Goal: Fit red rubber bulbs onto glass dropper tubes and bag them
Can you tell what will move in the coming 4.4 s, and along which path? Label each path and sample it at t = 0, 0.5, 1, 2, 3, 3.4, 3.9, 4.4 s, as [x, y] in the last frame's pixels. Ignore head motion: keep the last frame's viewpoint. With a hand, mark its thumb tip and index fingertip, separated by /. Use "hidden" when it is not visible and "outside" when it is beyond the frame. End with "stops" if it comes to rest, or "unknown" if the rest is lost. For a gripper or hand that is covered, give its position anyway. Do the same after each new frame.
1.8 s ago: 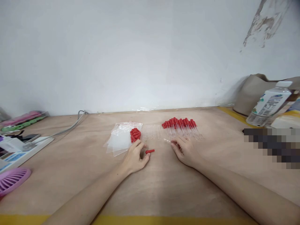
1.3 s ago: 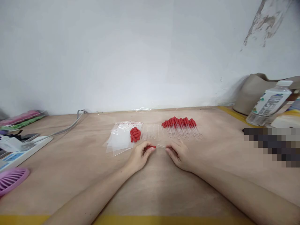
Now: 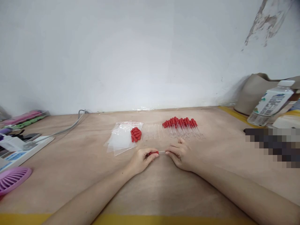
red rubber bulb: [154, 153] [153, 152] [153, 155] [192, 118] hidden hidden hidden hidden
glass dropper tube: [164, 152] [164, 152] [163, 154] [197, 125] hidden hidden hidden hidden
red rubber bulb: hidden hidden hidden hidden hidden [135, 136] [147, 141] [150, 150]
left hand: [158, 154]/[159, 154] [158, 155]/[159, 154] [158, 157]/[159, 155] [154, 152]/[155, 145] [141, 141]/[141, 140] [137, 136]/[137, 136] [143, 143]/[144, 143] [154, 150]/[155, 149]
right hand: [168, 151]/[167, 154] [169, 153]/[167, 155] [166, 154]/[165, 157] [195, 123]/[197, 127] [164, 130]/[165, 133] [172, 142]/[174, 145] [174, 144]/[175, 147] [175, 141]/[175, 142]

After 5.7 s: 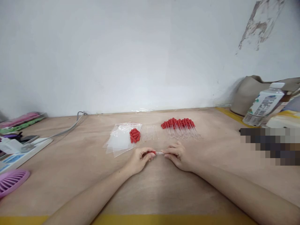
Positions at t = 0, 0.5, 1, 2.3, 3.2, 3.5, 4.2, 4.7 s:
red rubber bulb: [152, 153] [153, 154] [152, 154] [182, 120] hidden hidden hidden hidden
glass dropper tube: [162, 153] [163, 153] [162, 153] [185, 127] hidden hidden hidden hidden
red rubber bulb: hidden hidden hidden hidden hidden hidden [136, 137] [152, 151]
left hand: [155, 154]/[156, 155] [156, 157]/[158, 154] [157, 157]/[157, 154] [153, 154]/[156, 153] [154, 154]/[156, 153] [140, 140]/[139, 140] [140, 140]/[140, 139] [154, 151]/[154, 153]
right hand: [166, 154]/[161, 154] [167, 153]/[164, 154] [166, 154]/[165, 157] [184, 124]/[185, 128] [158, 132]/[160, 132] unknown

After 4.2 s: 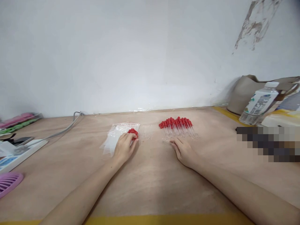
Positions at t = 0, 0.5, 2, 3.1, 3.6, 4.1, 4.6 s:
red rubber bulb: [133, 137] [150, 152] [152, 154] [150, 154] [151, 154] [171, 127] [178, 120]
glass dropper tube: [168, 142] [166, 147] [162, 152] [160, 154] [160, 154] [178, 134] [181, 127]
left hand: [138, 140]/[137, 140] [152, 152]/[151, 153] [156, 155]/[157, 156] [155, 156]/[155, 154] [156, 157]/[156, 155] [153, 154]/[155, 152] [153, 155]/[154, 155]
right hand: [174, 144]/[170, 144] [172, 148]/[170, 150] [167, 152]/[163, 153] [162, 154]/[162, 156] [162, 153]/[164, 160] [178, 135]/[177, 137] [178, 124]/[181, 128]

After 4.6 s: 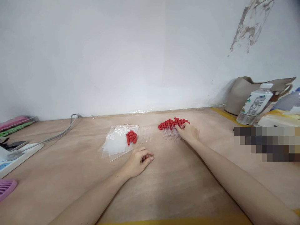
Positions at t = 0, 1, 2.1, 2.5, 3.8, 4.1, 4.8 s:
red rubber bulb: hidden hidden hidden [136, 133] [148, 150] [149, 155] [149, 153]
glass dropper tube: hidden hidden [165, 146] [165, 145] [158, 151] stops
stack of clear plastic bags: [117, 141] [117, 141] [122, 137] stops
pile of red rubber bulbs: [132, 137] [134, 134] [139, 136] stops
left hand: [152, 157]/[154, 157] [139, 131]/[138, 130] [140, 134]/[139, 135] [138, 132]/[138, 131] [150, 152]/[153, 150] [151, 156]/[153, 156] [152, 156]/[152, 153]
right hand: [177, 125]/[180, 129] [154, 133]/[157, 135] [168, 145]/[170, 147] [169, 145]/[170, 148] [162, 153]/[159, 154] [162, 153]/[157, 155] [165, 153]/[163, 155]

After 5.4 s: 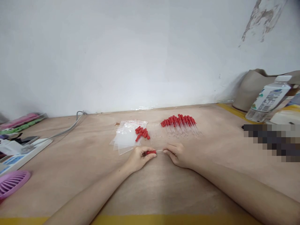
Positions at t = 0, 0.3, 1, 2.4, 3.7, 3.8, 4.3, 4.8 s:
red rubber bulb: [151, 153] [152, 153] [171, 119] hidden hidden hidden hidden hidden
glass dropper tube: [161, 151] [161, 152] [177, 125] hidden hidden hidden hidden hidden
red rubber bulb: [138, 137] [138, 137] [138, 137] [135, 138] [146, 151] [146, 151] [148, 149] [151, 150]
left hand: [156, 155]/[156, 153] [156, 156]/[157, 154] [141, 142]/[141, 135] [136, 139]/[136, 134] [150, 153]/[154, 150] [150, 151]/[152, 150] [152, 151]/[153, 149] [154, 151]/[155, 153]
right hand: [165, 151]/[163, 153] [163, 152]/[163, 156] [177, 126]/[179, 131] [149, 141]/[151, 141] [169, 150]/[171, 146] [169, 147]/[171, 147] [168, 146]/[165, 145] [166, 149]/[162, 152]

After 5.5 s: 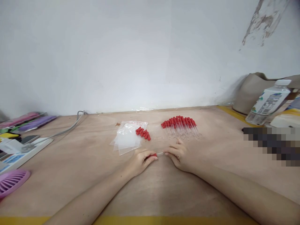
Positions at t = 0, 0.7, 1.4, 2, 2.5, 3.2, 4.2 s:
red rubber bulb: [153, 156] [152, 154] [152, 154] [173, 120] [168, 122] [160, 124] [161, 125]
glass dropper tube: [162, 153] [162, 152] [162, 153] [178, 128] [172, 130] [164, 131] [165, 132]
left hand: [157, 157]/[158, 157] [155, 157]/[157, 155] [156, 156]/[157, 154] [152, 152]/[154, 146] [153, 152]/[154, 150] stops
right hand: [168, 152]/[163, 154] [167, 153]/[165, 155] [165, 153]/[164, 156] [177, 128]/[178, 132] [170, 126]/[173, 131] [164, 131]/[165, 133] [162, 131]/[165, 134]

